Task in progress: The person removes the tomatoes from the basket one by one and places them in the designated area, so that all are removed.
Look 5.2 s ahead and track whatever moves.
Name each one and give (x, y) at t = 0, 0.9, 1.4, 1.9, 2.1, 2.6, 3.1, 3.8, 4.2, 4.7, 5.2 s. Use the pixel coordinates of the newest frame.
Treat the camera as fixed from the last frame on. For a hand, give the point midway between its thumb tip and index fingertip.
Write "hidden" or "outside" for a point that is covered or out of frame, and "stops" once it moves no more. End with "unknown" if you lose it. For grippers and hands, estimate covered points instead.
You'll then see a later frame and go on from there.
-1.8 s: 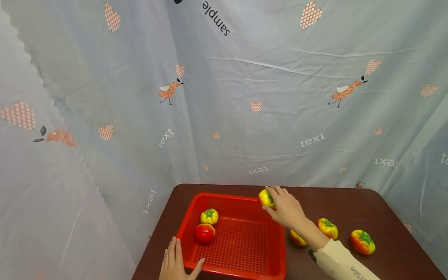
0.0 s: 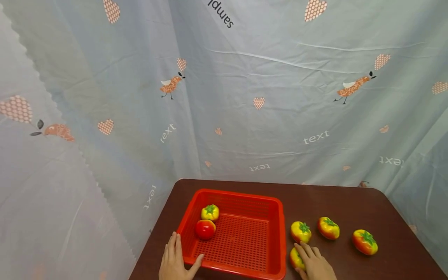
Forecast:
yellow-red tomato with green stem: (205, 229) (205, 229) (205, 229) (205, 229) (205, 229) (205, 229) (205, 229) (203, 231) (204, 233) (204, 237) (203, 244)
right hand: (285, 255) (285, 255) (283, 255) (279, 248) (274, 237) (230, 205) (195, 218) (191, 232) (193, 232) (191, 239) (188, 244)

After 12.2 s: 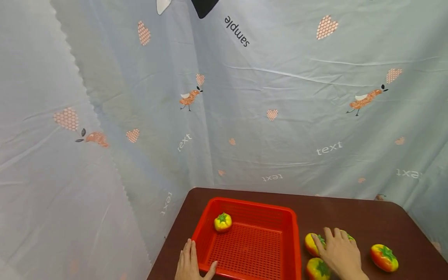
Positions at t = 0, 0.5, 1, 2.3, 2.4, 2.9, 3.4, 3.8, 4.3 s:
yellow-red tomato with green stem: (223, 222) (223, 222) (222, 222) (222, 226) (222, 226) (222, 225) (222, 225) (222, 225) (251, 203)
right hand: (307, 233) (250, 205) (212, 215) (211, 225) (211, 225) (211, 226) (211, 225) (211, 223) (238, 202)

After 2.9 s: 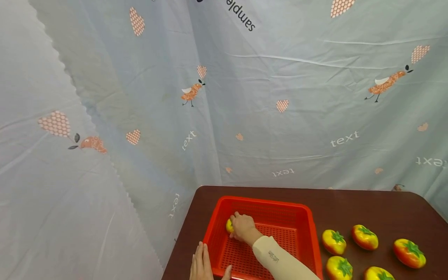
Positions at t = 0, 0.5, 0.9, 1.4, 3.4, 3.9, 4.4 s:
yellow-red tomato with green stem: (233, 225) (233, 225) (233, 225) (264, 202) outside stops
right hand: (222, 226) (222, 226) (221, 223) (250, 201) outside unknown

